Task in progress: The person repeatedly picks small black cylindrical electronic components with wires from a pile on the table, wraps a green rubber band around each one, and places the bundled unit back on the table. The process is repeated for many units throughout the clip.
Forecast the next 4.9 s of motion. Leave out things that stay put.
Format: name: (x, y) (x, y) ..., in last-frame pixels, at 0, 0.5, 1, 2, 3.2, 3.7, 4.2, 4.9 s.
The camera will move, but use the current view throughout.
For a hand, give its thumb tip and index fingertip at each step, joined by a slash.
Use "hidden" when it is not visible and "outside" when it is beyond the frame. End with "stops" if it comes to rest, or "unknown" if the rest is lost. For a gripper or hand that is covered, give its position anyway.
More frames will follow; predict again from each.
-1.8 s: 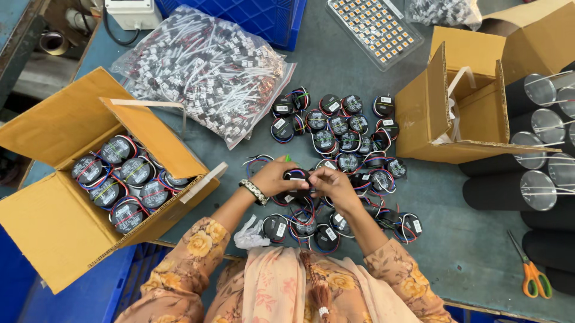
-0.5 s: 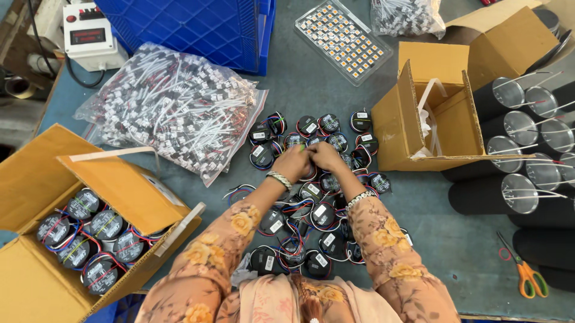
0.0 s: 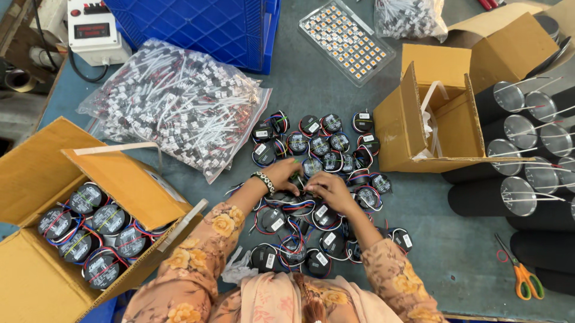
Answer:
bunch of green rubber bands: (283, 139) (261, 130) (265, 133) (274, 138) (267, 165) (268, 170) (266, 168) (278, 157)
black round wired component: (263, 153) (267, 154) (281, 151) (290, 162) (279, 166) (282, 180) (280, 187) (277, 194)
black round wired component: (262, 132) (262, 132) (262, 132) (262, 132) (262, 132) (262, 132) (262, 132) (280, 153)
left hand: (297, 195)/(298, 174) (281, 141)/(274, 137) (287, 161)/(274, 140) (285, 169)/(278, 150) (288, 180)/(274, 159) (290, 192)/(278, 164) (278, 193)/(277, 178) (280, 136)/(269, 118)
right hand: (311, 188)/(308, 188) (332, 180)/(330, 176) (291, 152)/(293, 146) (314, 165)/(315, 157) (303, 165)/(299, 161) (293, 180)/(294, 175) (320, 189)/(318, 187) (323, 185)/(324, 183)

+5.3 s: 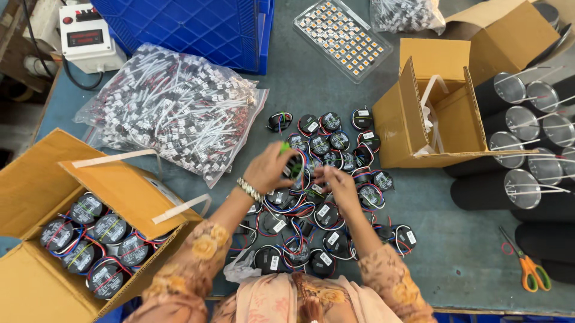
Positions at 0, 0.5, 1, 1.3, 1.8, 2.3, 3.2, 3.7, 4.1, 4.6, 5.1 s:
bunch of green rubber bands: (284, 148) (267, 166) (283, 184) hidden hidden hidden hidden hidden hidden (278, 127) hidden
black round wired component: (292, 167) (282, 188) (289, 203) (300, 194) (291, 193) (285, 196) (274, 192) stops
black round wired component: (279, 121) (279, 121) (279, 121) (279, 121) (279, 121) (279, 121) (287, 127) (258, 164) (251, 161) (292, 154) (284, 160)
left hand: (293, 181)/(295, 152) (290, 211)/(283, 168) (286, 217)/(291, 199) (299, 199)/(298, 192) (286, 178)/(285, 184) (293, 184)/(279, 177) (289, 135)/(275, 127) (261, 175)/(244, 168) (254, 170)/(238, 170) (293, 151)/(283, 134) (290, 161)/(280, 152)
right hand: (327, 169)/(317, 171) (296, 184)/(297, 182) (306, 199)/(306, 202) (317, 184)/(315, 187) (303, 193)/(306, 182) (291, 218)/(294, 216) (314, 186)/(314, 171) (300, 147)/(298, 147) (298, 213)/(296, 200) (322, 198)/(322, 188) (294, 172)/(299, 165)

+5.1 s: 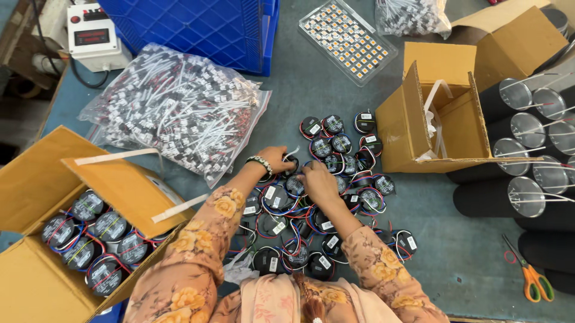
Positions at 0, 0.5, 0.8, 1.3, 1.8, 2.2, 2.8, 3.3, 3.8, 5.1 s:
black round wired component: (287, 164) (274, 138) (256, 174) stops
black round wired component: (311, 127) (311, 127) (311, 127) (303, 132) (295, 137) (306, 181) (300, 190) (304, 214) (286, 168) (280, 162)
black round wired component: hidden hidden hidden hidden hidden hidden hidden (321, 156) (321, 156) (344, 162)
left hand: (293, 166)/(283, 156) (268, 134)/(271, 143) (274, 132)/(260, 151) (326, 135)/(313, 114) (300, 137)/(282, 137) (297, 175)/(307, 176) (290, 177)/(295, 177) (302, 227)/(301, 206) (276, 167)/(277, 169) (305, 172)/(302, 175)
right hand: (297, 177)/(303, 170) (274, 209)/(280, 209) (304, 209)/(307, 206) (330, 202)/(328, 200) (328, 178)/(324, 173) (324, 218)/(332, 178) (316, 200)/(321, 188) (319, 201)/(318, 197) (355, 225)/(355, 215) (352, 160)/(351, 150)

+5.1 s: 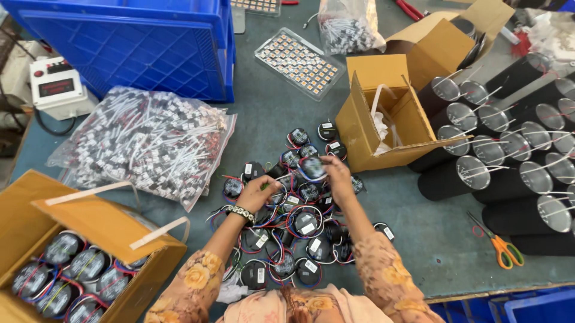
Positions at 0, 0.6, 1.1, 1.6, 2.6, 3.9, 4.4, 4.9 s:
bunch of green rubber bands: hidden hidden hidden hidden (250, 205) hidden (240, 217) (242, 214)
black round wired component: (312, 168) (287, 195) (256, 226) (270, 230) (240, 134) stops
black round wired component: hidden hidden hidden hidden (293, 168) (288, 245) (251, 163) (248, 150)
left hand: (279, 183)/(277, 187) (290, 186)/(295, 196) (266, 201)/(276, 203) (283, 240)/(280, 237) (248, 201)/(255, 199) (290, 225)/(298, 225) (235, 205)/(238, 208) (244, 205)/(249, 209)
right hand: (320, 165)/(318, 157) (305, 209)/(311, 196) (275, 224)/(274, 216) (294, 180)/(293, 174) (301, 181)/(289, 162) (320, 180)/(315, 184) (270, 146)/(269, 139) (308, 153)/(306, 138)

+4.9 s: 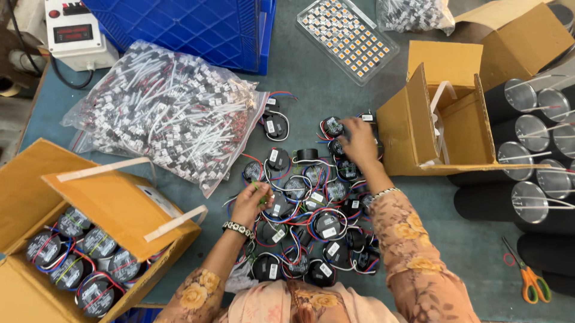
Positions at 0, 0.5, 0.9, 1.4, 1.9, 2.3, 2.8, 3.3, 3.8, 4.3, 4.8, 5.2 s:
bunch of green rubber bands: (261, 194) (269, 185) (278, 189) (291, 194) (306, 199) (274, 181) (247, 185) (274, 206) (286, 213) (253, 208) (312, 226) (278, 203)
black round wired component: (332, 127) (313, 153) (295, 193) (302, 231) (305, 216) (302, 187) (294, 167) (294, 167) (294, 167) hidden hidden hidden
black round wired component: (338, 147) (338, 147) (338, 147) (338, 147) (338, 147) (338, 147) (338, 147) (332, 146) (294, 124) (296, 125) (307, 220) (280, 184)
left hand: (264, 186)/(268, 189) (275, 177)/(279, 179) (290, 197)/(299, 188) (304, 248)/(312, 225) (316, 249)/(313, 220) (270, 177)/(275, 178) (258, 188)/(252, 181) (281, 202)/(286, 201) (288, 201)/(292, 204) (251, 197)/(257, 198) (300, 191)/(313, 205) (272, 171)/(275, 170)
right hand: (339, 139)/(340, 122) (311, 171)/(310, 141) (310, 231)/(308, 179) (329, 207)/(325, 205) (343, 187)/(338, 188) (346, 176)/(340, 179) (357, 166)/(360, 163) (335, 153)/(337, 137) (324, 141)/(326, 133) (305, 131)/(309, 131) (328, 210)/(328, 205) (313, 234)/(317, 231)

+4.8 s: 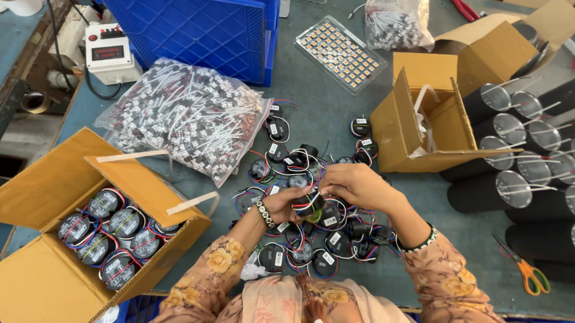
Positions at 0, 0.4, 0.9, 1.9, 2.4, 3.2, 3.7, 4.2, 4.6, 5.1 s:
bunch of green rubber bands: (314, 215) (282, 196) (248, 175) hidden hidden (264, 190) (276, 170) (273, 175) (260, 183) (286, 191)
black round wired component: (308, 205) (284, 176) (304, 183) (304, 183) (304, 183) (304, 183) hidden hidden hidden hidden
black round wired component: hidden (350, 166) (350, 166) (319, 183) (314, 201) (232, 182) stops
black round wired component: hidden hidden hidden (342, 157) (342, 157) (342, 157) (302, 181) (287, 190) (270, 170) hidden
black round wired component: (360, 127) (360, 127) (360, 127) (360, 127) (360, 127) (360, 127) (360, 127) (360, 127) (363, 120) (320, 167)
left hand: (302, 182)/(314, 196) (277, 170)/(279, 169) (240, 166)/(250, 164) (321, 196)/(319, 182) (304, 209)/(309, 205) (275, 192)/(276, 192) (309, 195)/(292, 176) (299, 199)/(281, 183) (271, 188)/(268, 192) (300, 197)/(294, 184)
right hand: (326, 191)/(326, 188) (314, 216)/(317, 213) (350, 175)/(352, 169) (323, 213)/(340, 171) (368, 173)/(366, 175) (350, 151)/(357, 146) (328, 154)/(323, 153) (357, 165)/(352, 163) (356, 130)/(368, 118) (313, 180)/(322, 150)

